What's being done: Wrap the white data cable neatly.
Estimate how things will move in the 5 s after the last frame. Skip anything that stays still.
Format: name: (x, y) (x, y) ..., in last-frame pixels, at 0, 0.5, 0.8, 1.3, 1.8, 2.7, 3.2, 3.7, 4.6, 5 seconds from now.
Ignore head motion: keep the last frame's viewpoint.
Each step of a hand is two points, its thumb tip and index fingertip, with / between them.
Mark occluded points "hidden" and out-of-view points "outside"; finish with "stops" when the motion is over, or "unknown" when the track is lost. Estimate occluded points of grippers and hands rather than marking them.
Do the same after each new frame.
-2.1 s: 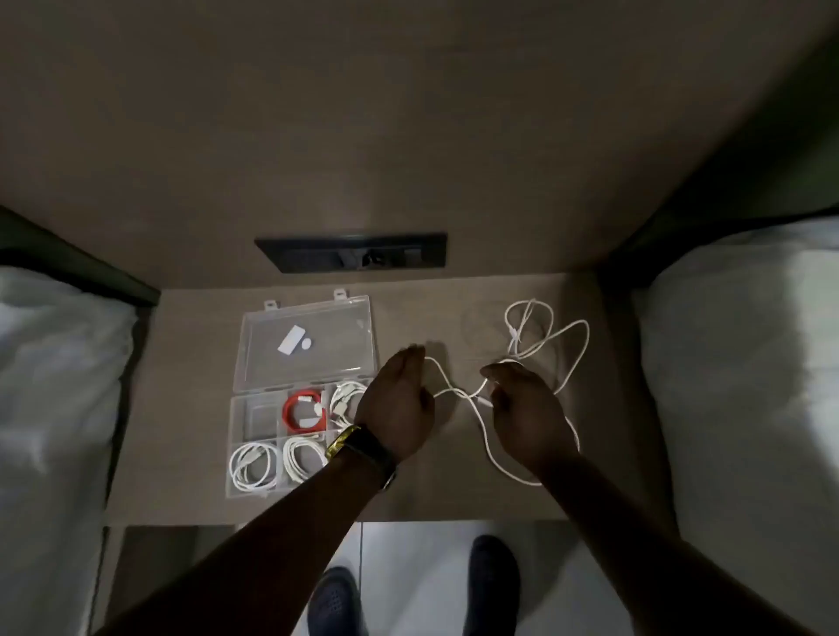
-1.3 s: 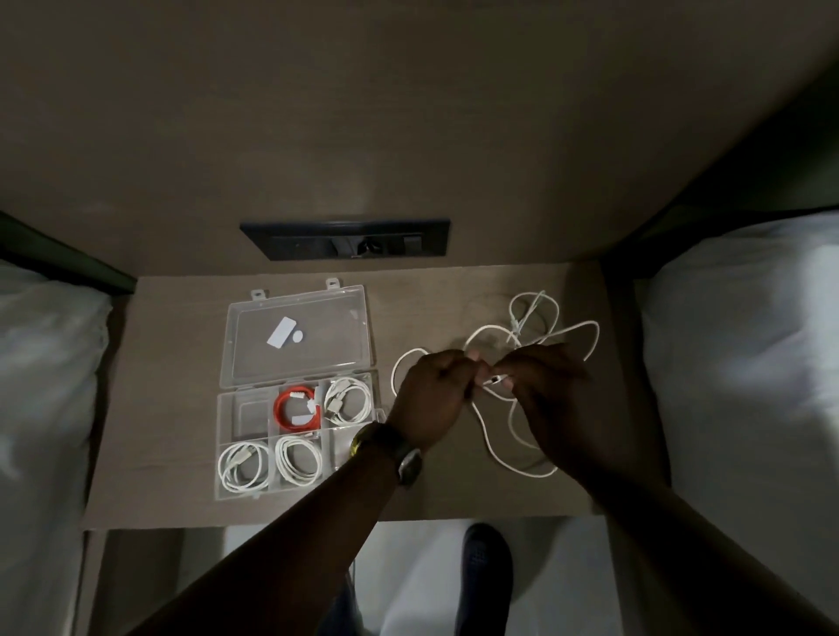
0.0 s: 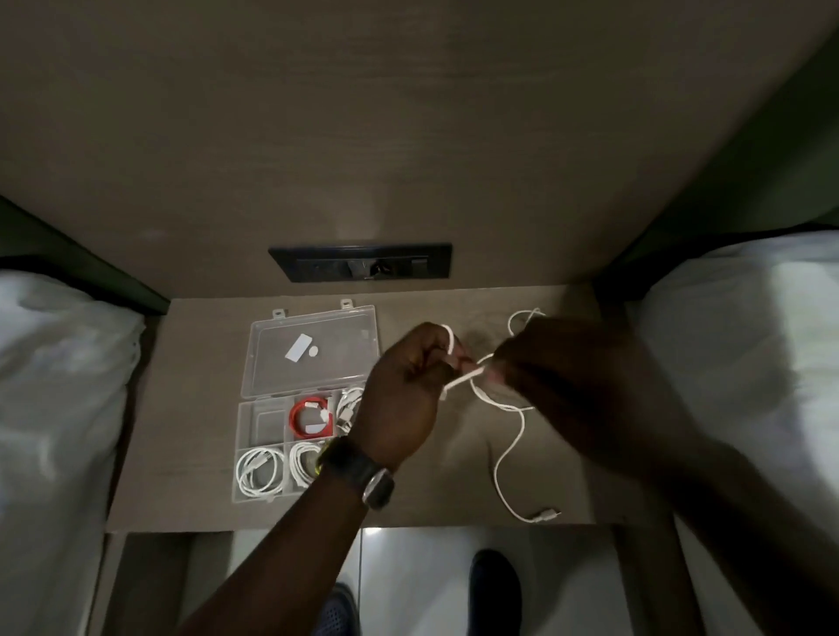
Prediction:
white data cable: (488, 391) (438, 369) (446, 383) (398, 351) (468, 392) (479, 404) (417, 381) (452, 390) (430, 425) (370, 463)
left hand: (449, 359)/(458, 363) (413, 326)/(425, 310) (413, 334)/(427, 337) (387, 321)/(395, 297) (448, 351)/(489, 361) (467, 377)/(481, 407) (395, 354)/(416, 346) (456, 375)/(478, 360) (427, 438)/(451, 437) (365, 473)/(385, 480)
right hand: (500, 364)/(491, 371) (469, 390)/(483, 410) (488, 389)/(481, 396) (430, 486)/(439, 485) (474, 335)/(492, 359) (495, 332)/(495, 329) (465, 450)/(453, 423) (462, 386)/(484, 374) (430, 458)/(431, 434) (373, 482)/(357, 483)

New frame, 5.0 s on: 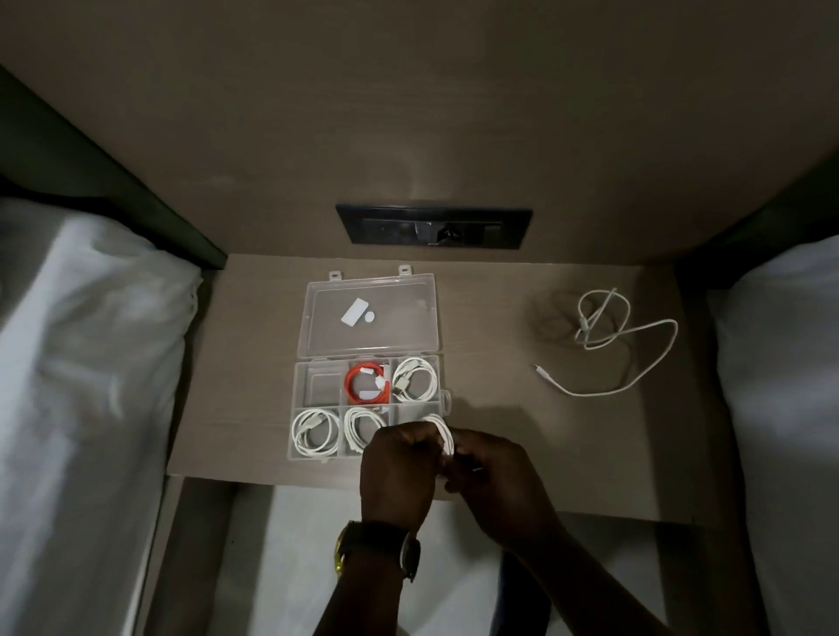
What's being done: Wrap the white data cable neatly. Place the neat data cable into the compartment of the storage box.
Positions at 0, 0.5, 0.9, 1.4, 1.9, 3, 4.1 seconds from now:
white data cable: (440, 434) (388, 444) (400, 423) (392, 429) (400, 424) (426, 420) (426, 420)
white data cable: (613, 337) (613, 337) (613, 337) (613, 337) (613, 337) (613, 333) (558, 365)
left hand: (430, 444)/(452, 453) (409, 446)/(416, 435) (401, 430)/(407, 433) (406, 449)/(399, 396) (411, 453)/(417, 433) (418, 438)/(430, 426) (541, 372)/(566, 377)
right hand: (440, 454)/(424, 453) (421, 448)/(410, 443) (433, 424)/(432, 424) (427, 419)/(419, 415) (432, 440)/(429, 422) (580, 396)/(580, 383) (568, 356)/(563, 352)

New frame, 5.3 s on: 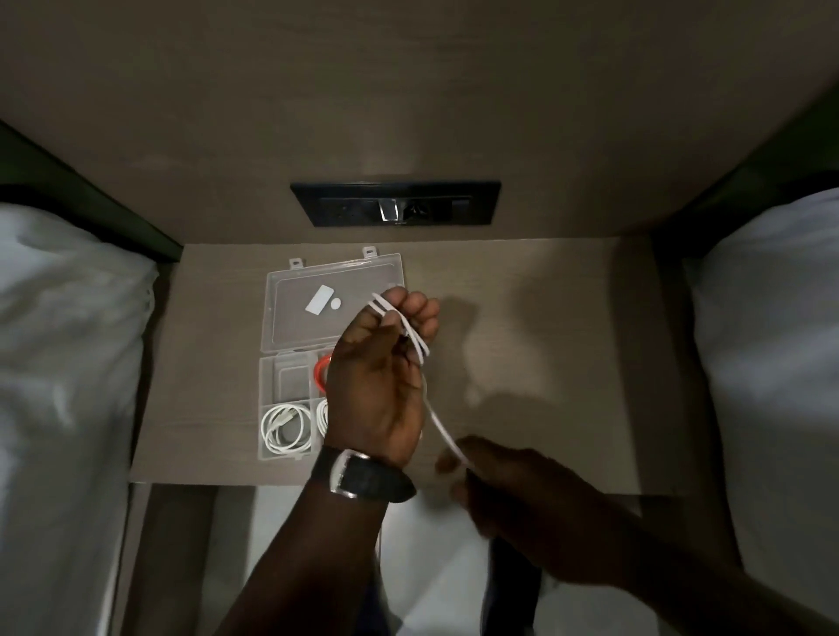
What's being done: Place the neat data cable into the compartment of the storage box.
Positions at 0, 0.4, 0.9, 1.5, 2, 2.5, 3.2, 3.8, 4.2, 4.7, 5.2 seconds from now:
white data cable: (409, 333) (485, 389) (402, 335) (504, 391) (450, 394) (459, 395) (441, 403) (283, 394) (272, 375) (283, 380) (297, 375)
left hand: (399, 319)/(410, 295) (479, 383)/(509, 405) (389, 309)/(402, 301) (481, 375)/(504, 400) (412, 363)/(439, 357) (450, 377)/(483, 378) (434, 411)/(445, 439) (268, 401)/(279, 391) (268, 368)/(264, 378) (259, 382)/(260, 370) (275, 374)/(285, 365)
right hand: (456, 489)/(437, 473) (518, 329)/(512, 330) unknown

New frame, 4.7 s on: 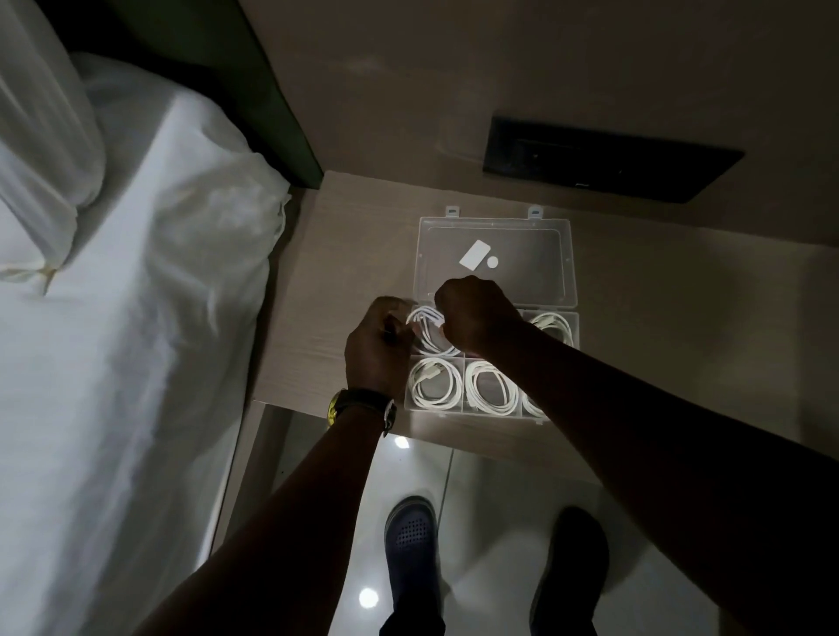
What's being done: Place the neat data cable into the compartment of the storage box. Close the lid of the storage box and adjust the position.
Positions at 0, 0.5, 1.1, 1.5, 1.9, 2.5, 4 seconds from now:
white data cable: (534, 404) (534, 404) (534, 404) (534, 404) (534, 404) (564, 391) (581, 283)
white data cable: (431, 330) (441, 329) (445, 328) (449, 330) (445, 334) (443, 340) (474, 228)
clear plastic storage box with hinged lid: (496, 309) (496, 309) (496, 309) (496, 309) (503, 309) (506, 365) (530, 254)
left hand: (407, 328)/(413, 315) (423, 323)/(432, 316) (449, 343)/(437, 323) (430, 328)/(433, 320) (420, 305)/(432, 282) (456, 417)/(426, 330) (447, 277)/(452, 264)
right hand: (451, 317)/(453, 320) (459, 325)/(460, 307) (461, 336)/(462, 320) (463, 336)/(465, 316) (584, 258)/(594, 249) (557, 435)/(577, 356) (604, 294)/(606, 273)

